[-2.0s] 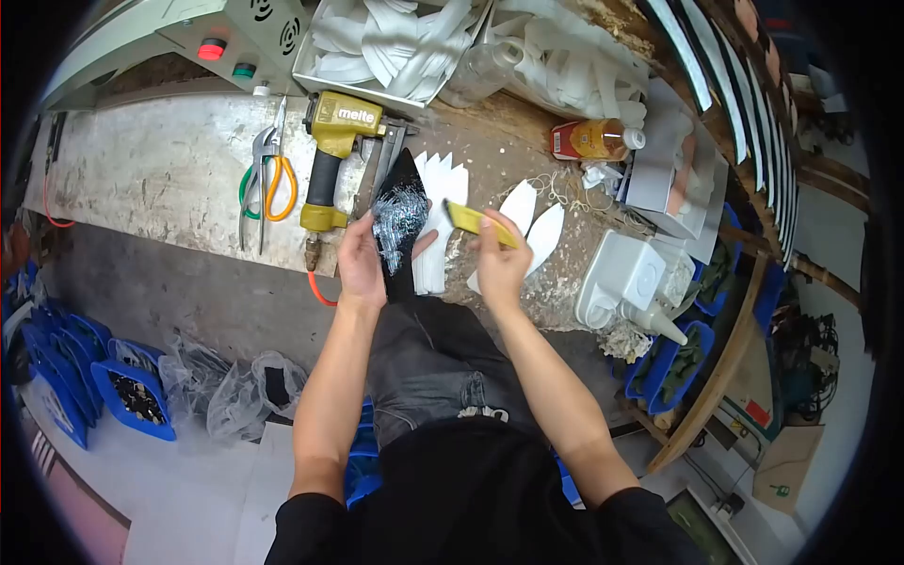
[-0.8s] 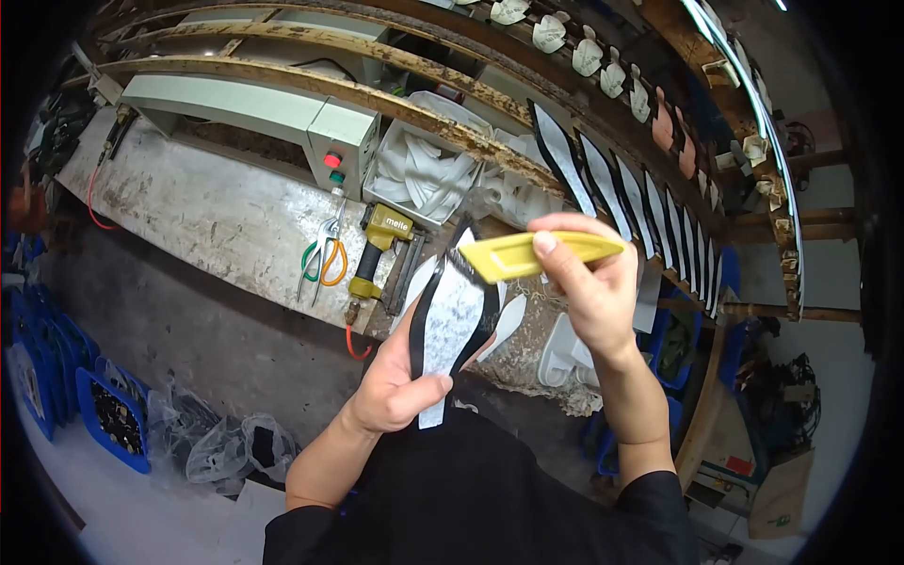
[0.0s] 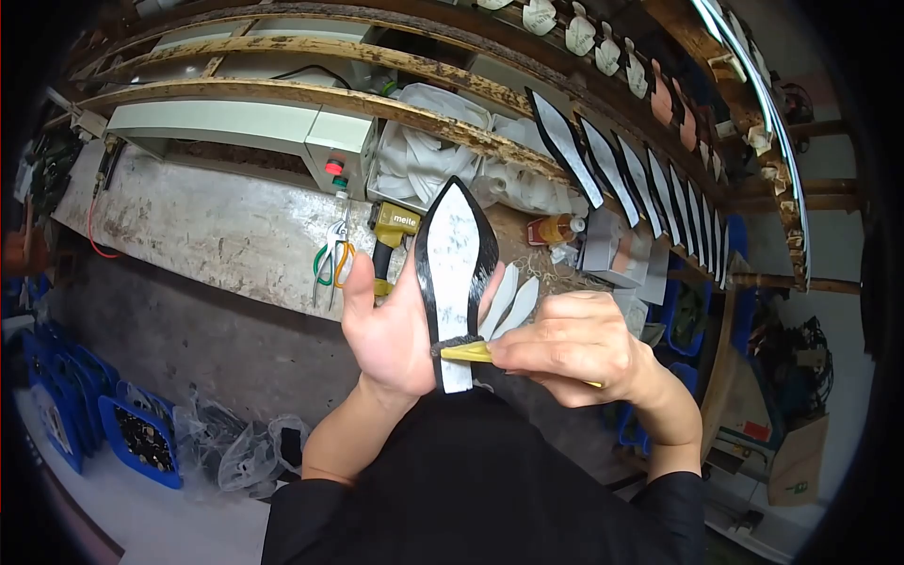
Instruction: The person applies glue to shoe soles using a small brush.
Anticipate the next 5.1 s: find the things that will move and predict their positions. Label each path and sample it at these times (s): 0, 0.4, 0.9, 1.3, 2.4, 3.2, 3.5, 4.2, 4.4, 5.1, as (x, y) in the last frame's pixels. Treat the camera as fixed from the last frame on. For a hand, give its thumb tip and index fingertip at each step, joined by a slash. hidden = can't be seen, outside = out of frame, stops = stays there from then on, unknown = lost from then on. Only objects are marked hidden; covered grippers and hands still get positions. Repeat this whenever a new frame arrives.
black shoe sole with white insert: (455, 275) (514, 257) (558, 314) (549, 279) (523, 132) (534, 127) stops
yellow glue brush: (508, 357) (697, 302) (678, 233) (592, 335) (613, 342) (615, 374) (601, 385) (596, 361) (596, 361) hidden
translucent funnel-shaped cover: (621, 363) (621, 363) (621, 363) (621, 363) (621, 363) (621, 363) (621, 363) (612, 354) (627, 357) (580, 351)
left hand: (368, 261)/(456, 213) (427, 239)/(493, 190) (490, 410)/(544, 246) (465, 262)/(534, 217) (498, 101)/(496, 77) (526, 126)/(459, 102) (441, 256)/(406, 221) (487, 379)/(481, 352) (465, 384)/(459, 359) (404, 365)/(413, 349)
right hand: (517, 354)/(503, 352) (686, 326)/(684, 296) (689, 240)/(682, 217) (597, 338)/(595, 328) (618, 342)/(614, 331) (619, 375)/(618, 365) (606, 387)/(607, 380) (645, 358)/(652, 350) (652, 372)/(655, 364) (597, 367)/(602, 354)

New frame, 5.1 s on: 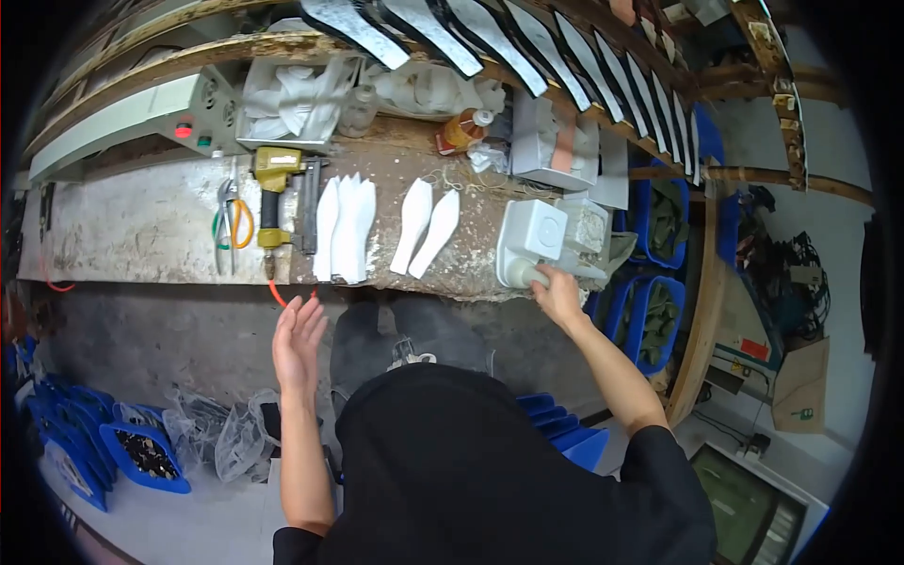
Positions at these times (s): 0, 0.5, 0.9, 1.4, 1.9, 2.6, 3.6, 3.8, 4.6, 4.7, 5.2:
left hand: (296, 314)/(308, 295) (218, 356)/(247, 294) (146, 478)/(109, 411) (130, 524)/(109, 500) (102, 474)/(98, 458) (134, 427)/(138, 429) (83, 405)/(84, 401) (48, 370)/(50, 366) (40, 314)/(42, 310) (40, 308)/(43, 304) (46, 328)/(47, 332)
right hand: (539, 286)/(543, 271) (431, 297)/(418, 258) (137, 474)/(103, 422) (117, 521)/(106, 506) (97, 477)/(100, 472) (62, 293)/(71, 293) (43, 259)/(46, 261) (37, 243)/(39, 245) (110, 322)/(116, 326) (80, 295)/(88, 292) (59, 150)/(70, 138)

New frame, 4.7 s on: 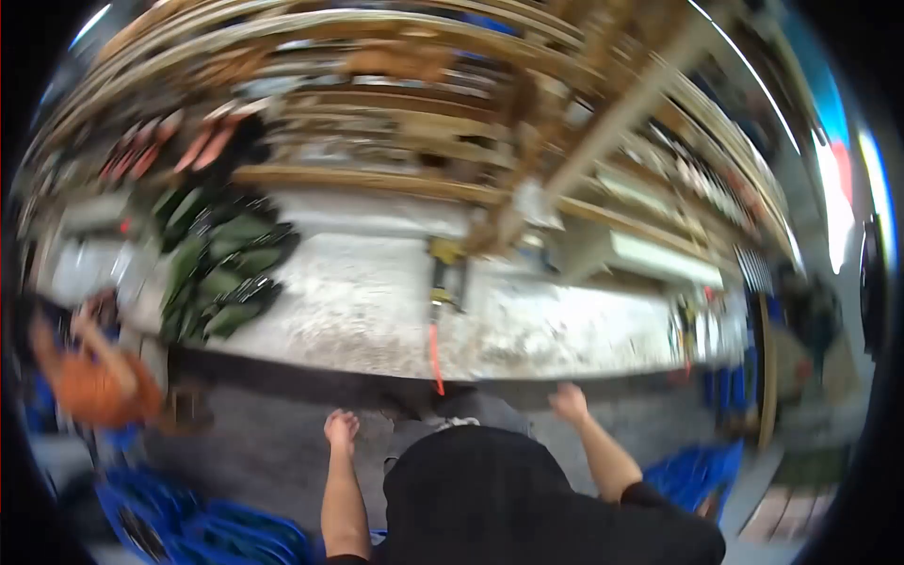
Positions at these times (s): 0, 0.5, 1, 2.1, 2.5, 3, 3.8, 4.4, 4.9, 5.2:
white funnel-shaped cover: hidden hidden hidden hidden (576, 374) (579, 414) (644, 439) (517, 323) (472, 307) (472, 307)
left hand: (343, 417)/(342, 412) (368, 445)/(374, 451) (381, 459)/(369, 454) (553, 363)/(544, 331) (558, 357)/(547, 322) (554, 356)/(544, 322) (596, 399)/(593, 371) (474, 419)/(466, 403) (468, 402)/(465, 388) (530, 393)/(529, 381)
right hand: (556, 400)/(558, 397) (575, 258)/(578, 253) (535, 219)/(542, 195) (560, 379)/(561, 383) (570, 388)/(572, 384) (574, 434)/(575, 421) (631, 455)/(635, 432) (513, 348)/(512, 339) (520, 339)/(527, 328) (574, 332)/(586, 314)

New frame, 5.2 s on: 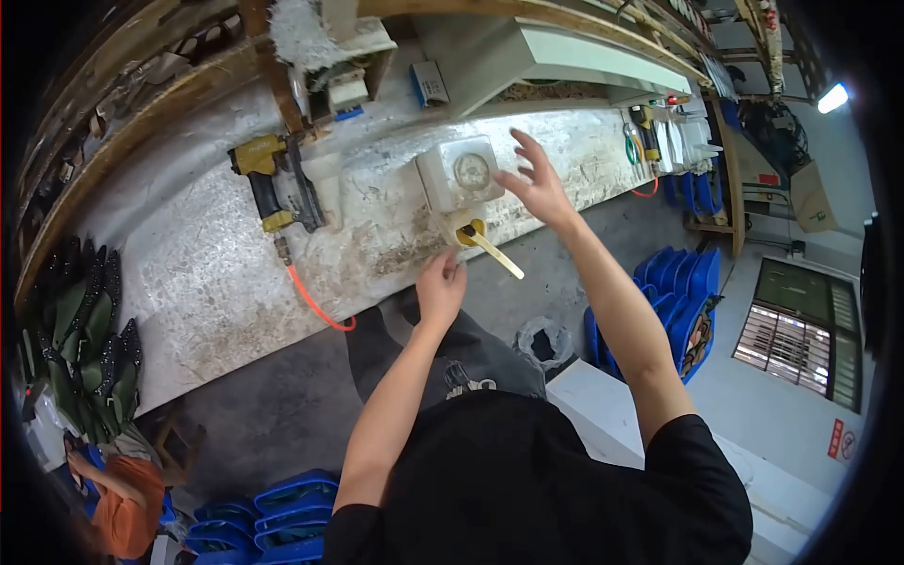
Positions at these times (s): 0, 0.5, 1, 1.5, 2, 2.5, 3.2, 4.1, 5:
square white glue pot: (460, 181) (449, 178) (448, 177) (448, 178) (450, 177) (450, 181) (449, 180) (423, 196) (423, 196)
green and orange scissors: (633, 145) (633, 145) (633, 145) (633, 145) (633, 145) (633, 145) (633, 145) (633, 145) (612, 148)
left hand: (458, 272)/(451, 253) (459, 254)/(450, 242) (452, 252)/(447, 248) (392, 243)/(397, 241) (445, 232)/(444, 228) (441, 230)/(440, 222) (432, 225)/(434, 219) (535, 236)/(539, 244) (532, 193)/(538, 201)
right hand: (499, 172)/(510, 136) (464, 166)/(475, 132) (458, 168)/(474, 133) (460, 170)/(476, 133) (462, 169)/(478, 132) (463, 173)/(479, 134) (465, 173)/(479, 135) (623, 200)/(632, 195) (617, 158)/(618, 151)

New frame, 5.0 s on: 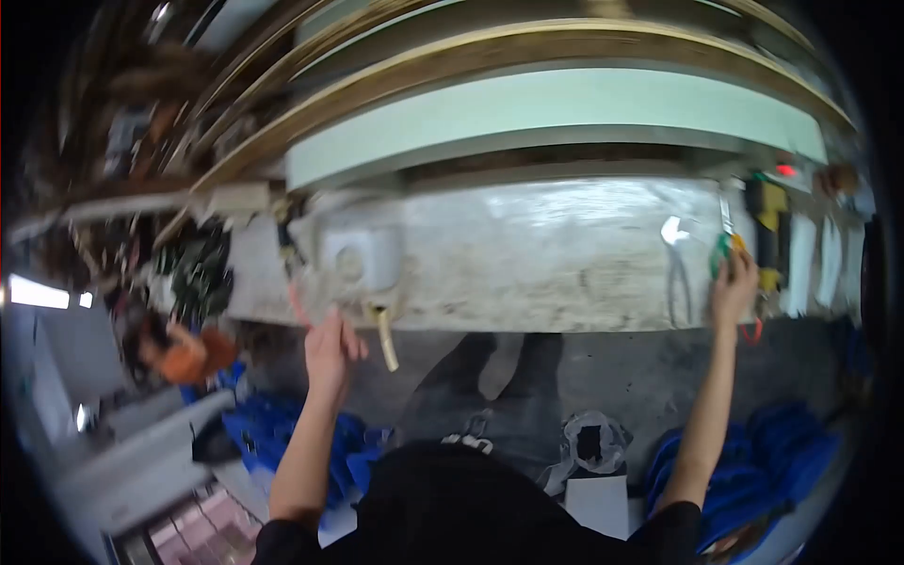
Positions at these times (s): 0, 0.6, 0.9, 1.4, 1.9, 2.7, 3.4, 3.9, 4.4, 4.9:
green and orange scissors: (727, 243) (407, 357) (388, 319) (381, 309) (360, 352) (392, 380) (400, 368) (357, 344) (347, 355) (345, 396)
left hand: (335, 313)/(353, 323) (307, 277)/(316, 280) (304, 276)/(313, 282) (303, 276)/(311, 283) (302, 273)/(310, 283) (306, 274)/(316, 287) (308, 271)/(318, 283) (299, 268)/(310, 280) (296, 269)/(309, 283) (298, 338)/(316, 344)
right hand: (725, 265)/(732, 252) (415, 367)/(418, 343) (394, 327)/(397, 311) (392, 316)/(391, 303) (367, 370)/(364, 343) (388, 384)/(390, 376) (390, 362)/(404, 351) (371, 353)/(372, 330) (359, 359)/(351, 342) (370, 410)/(343, 377)

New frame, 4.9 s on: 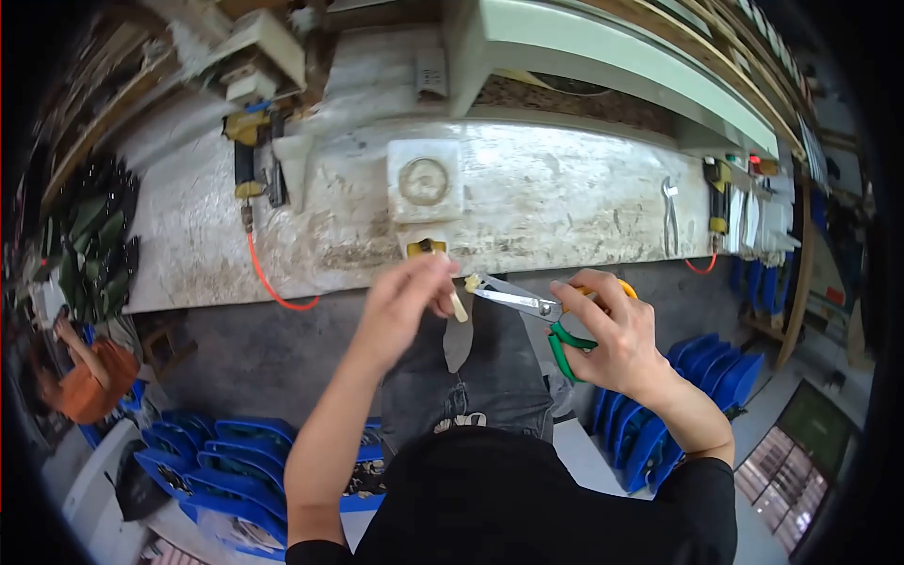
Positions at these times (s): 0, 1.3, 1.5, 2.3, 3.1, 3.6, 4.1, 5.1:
green and orange scissors: (558, 315) (727, 339) (732, 340) (737, 324) (709, 235) (703, 210) stops
metal pliers: (670, 212) (670, 212) (670, 212) (670, 212) (670, 212) (676, 217) (704, 212) (736, 290)
left hand: (434, 257)/(457, 266) (708, 319)/(699, 322) (719, 312)/(712, 318) (727, 288)/(725, 296) (691, 274)/(691, 284) (653, 275)/(655, 274) (604, 294)/(610, 304) (544, 373)/(558, 361)
right hand: (572, 329)/(564, 288) (717, 348)/(722, 334) (721, 357)/(727, 340) (736, 338)/(718, 318) (704, 248)/(713, 235) (675, 230)/(682, 219) (694, 221)/(703, 212) (581, 371)/(573, 358)

